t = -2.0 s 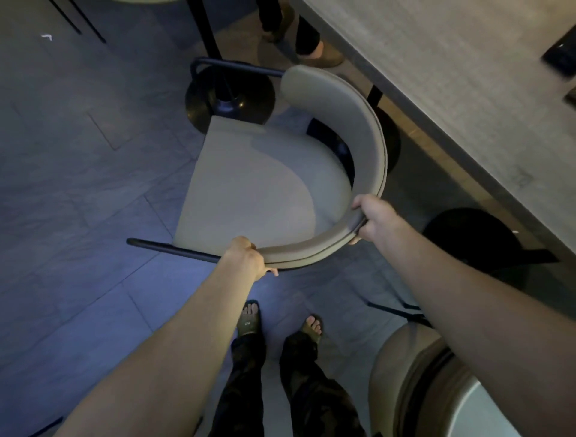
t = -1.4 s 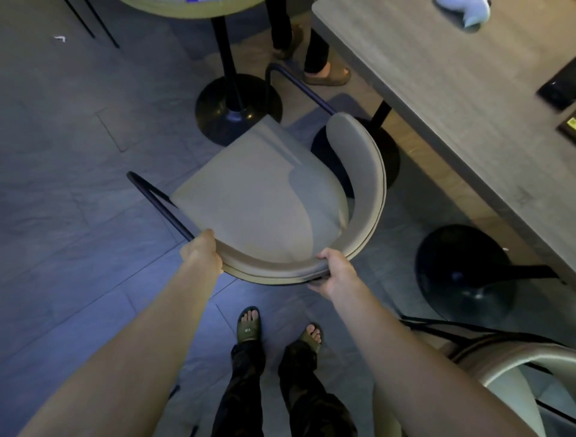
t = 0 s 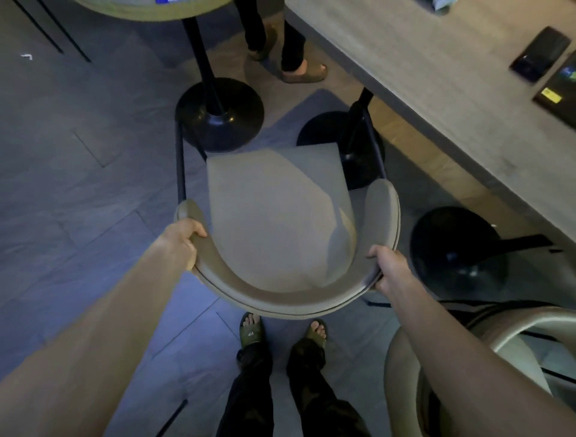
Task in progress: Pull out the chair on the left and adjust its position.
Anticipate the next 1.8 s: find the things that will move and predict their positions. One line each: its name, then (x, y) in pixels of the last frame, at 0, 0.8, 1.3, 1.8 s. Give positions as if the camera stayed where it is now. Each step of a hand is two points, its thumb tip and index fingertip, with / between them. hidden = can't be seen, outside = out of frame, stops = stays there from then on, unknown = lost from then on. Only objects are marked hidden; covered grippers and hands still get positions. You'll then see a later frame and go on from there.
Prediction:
beige padded chair with black frame: (281, 219) (286, 217) (290, 215) (299, 211)
left hand: (208, 239)/(202, 231) (218, 230)/(205, 254) (214, 213)/(207, 224) (223, 169)/(214, 178)
right hand: (366, 258)/(370, 252) (367, 214)/(384, 220) (373, 238)/(380, 235) (360, 262)/(368, 265)

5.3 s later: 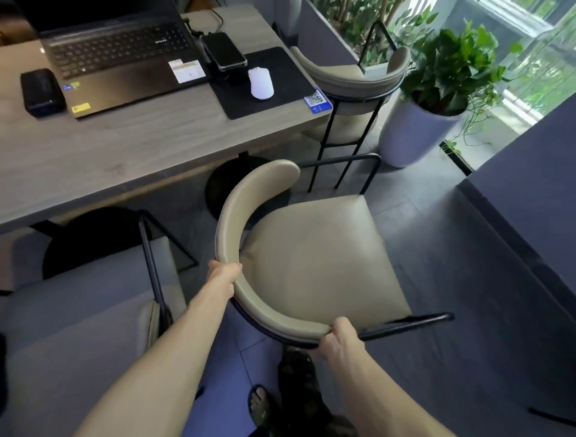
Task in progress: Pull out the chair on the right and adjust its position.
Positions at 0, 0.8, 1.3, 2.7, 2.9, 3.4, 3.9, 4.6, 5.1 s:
beige padded chair with black frame: (85, 338) (85, 338) (85, 338) (85, 338) (85, 338) (85, 338) (85, 338) (85, 338) (74, 371)
beige padded chair with black frame: (315, 261) (317, 265) (313, 262) (306, 273) (306, 272) (302, 276) (287, 269) (284, 262) (270, 266)
left hand: (240, 266)/(219, 265) (261, 303)/(247, 322) (238, 233)/(205, 241) (247, 331)/(229, 341) (229, 292)/(213, 304) (231, 295)/(227, 302) (230, 315)/(227, 325) (206, 295)/(192, 314) (160, 330)/(144, 335)
right hand: (329, 319)/(341, 324) (366, 306)/(381, 307) (355, 309)/(356, 309) (374, 257)/(380, 259) (375, 266)/(386, 268) (379, 278)/(380, 270) (360, 245)/(358, 239) (356, 233)/(373, 216) (240, 304)/(248, 294)

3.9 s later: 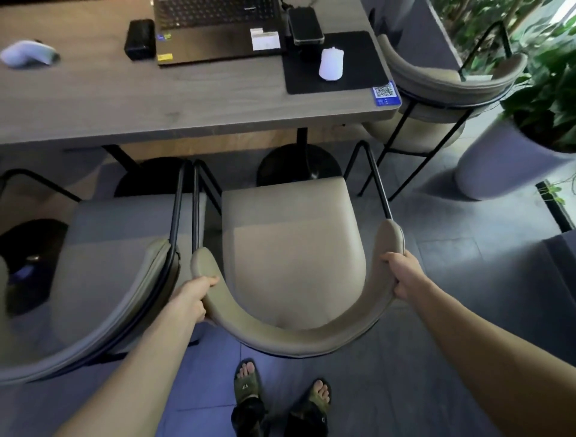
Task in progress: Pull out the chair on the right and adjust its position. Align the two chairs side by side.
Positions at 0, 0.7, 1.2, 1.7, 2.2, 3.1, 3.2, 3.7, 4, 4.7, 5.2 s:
beige padded chair with black frame: (112, 270) (112, 270) (92, 273) (99, 272) (111, 268) (124, 270) (125, 270) (128, 271) (132, 271) (137, 272) (142, 273)
beige padded chair with black frame: (292, 255) (291, 247) (275, 246) (266, 245) (271, 246) (283, 250) (283, 252) (287, 254) (289, 253) (293, 254) (297, 257)
left hand: (224, 277)/(220, 287) (208, 250)/(194, 264) (160, 266)/(149, 266) (166, 269)/(155, 265) (174, 256)/(166, 263) (173, 251)/(171, 264) (172, 251)/(171, 263) (171, 254)/(170, 262) (171, 258)/(169, 264) (185, 229)/(181, 226) (184, 235)/(185, 226)
right hand: (380, 257)/(381, 252) (378, 243)/(406, 232) (234, 270)/(248, 265) (182, 272)/(217, 254) (182, 274)/(211, 258) (186, 275)/(213, 262) (183, 276)/(210, 263) (184, 280)/(210, 264) (185, 282)/(210, 262) (174, 252)/(206, 236) (186, 250)/(205, 238)

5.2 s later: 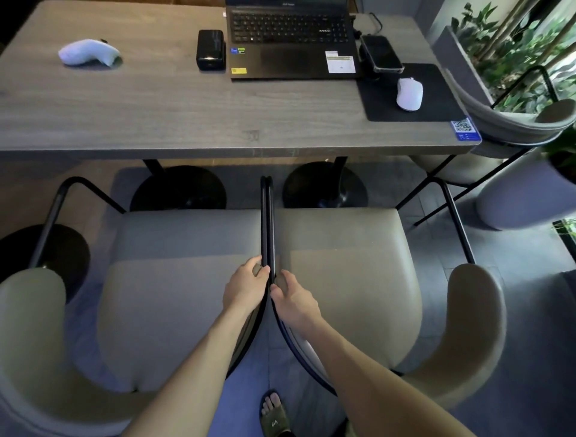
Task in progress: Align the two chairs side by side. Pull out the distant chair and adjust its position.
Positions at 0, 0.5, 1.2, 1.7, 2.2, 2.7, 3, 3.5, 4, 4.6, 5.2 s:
beige padded chair with black frame: (171, 293) (172, 265) (172, 265) (172, 265) hidden hidden hidden hidden hidden hidden hidden
beige padded chair with black frame: (353, 286) (329, 267) stops
beige padded chair with black frame: (497, 140) (497, 140) (497, 140) (497, 140) (497, 140) (494, 103) (485, 109) (488, 114) (498, 113) stops
left hand: (265, 264)/(259, 253) (296, 251)/(300, 258) outside outside (549, 92)/(523, 107) (477, 90)/(447, 104) (465, 87)/(441, 104) (477, 106)/(457, 120) (509, 108)/(489, 124) (491, 86)/(476, 100) (486, 104)/(466, 109)
right hand: (274, 283)/(284, 268) (365, 271)/(354, 272) outside outside outside (555, 112)/(557, 130) (551, 120)/(555, 131) (561, 122)/(560, 127) (573, 110)/(571, 115) (565, 118)/(566, 139) outside/(564, 135)

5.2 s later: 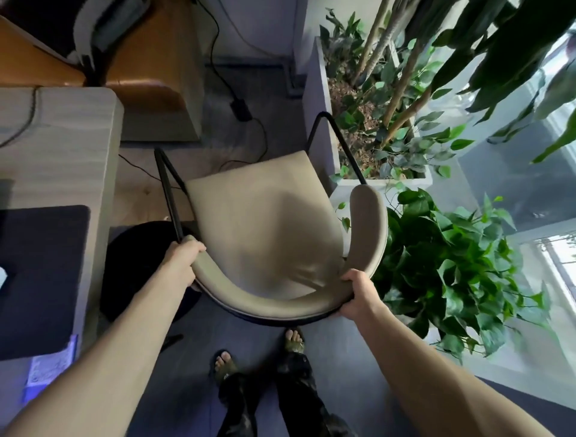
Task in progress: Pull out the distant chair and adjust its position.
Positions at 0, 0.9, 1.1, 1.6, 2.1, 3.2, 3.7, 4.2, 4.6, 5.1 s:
beige padded chair with black frame: (270, 230) (263, 222) (263, 223) (254, 231) (256, 233) (257, 232) (259, 238) (260, 237) (264, 240) (268, 241)
left hand: (205, 249)/(191, 246) (221, 257)/(214, 266) (188, 233)/(182, 245) (173, 241)/(180, 250) (208, 267)/(213, 275) (192, 271)/(201, 268) unknown
right hand: (338, 279)/(344, 274) (349, 232)/(358, 237) (342, 240)/(356, 258) (352, 246)/(362, 247) (359, 222)/(364, 220) (357, 232)/(363, 233) (355, 204)/(360, 214) (356, 229)/(359, 231) (363, 220)/(365, 220) (362, 224)/(368, 228)

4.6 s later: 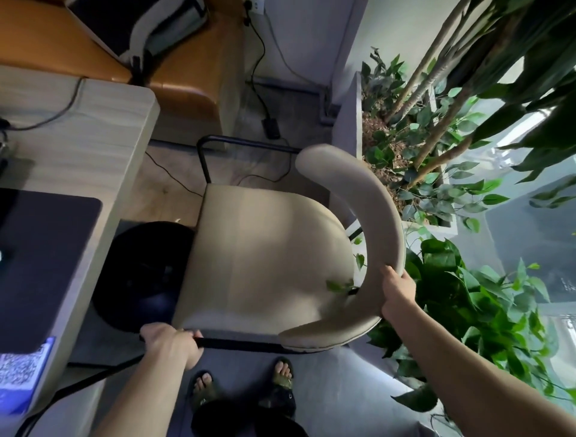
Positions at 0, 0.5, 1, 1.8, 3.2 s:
beige padded chair with black frame: (272, 263) (276, 266) (273, 271) (240, 281) (231, 282)
left hand: (203, 317)/(180, 330) (193, 295)/(183, 297) (314, 330)/(304, 326) (270, 347)/(269, 341) (264, 366)/(257, 341)
right hand: (382, 264)/(384, 263) (381, 268)/(387, 273) (363, 293)/(372, 289) (329, 308)/(340, 299) (326, 293)/(335, 299)

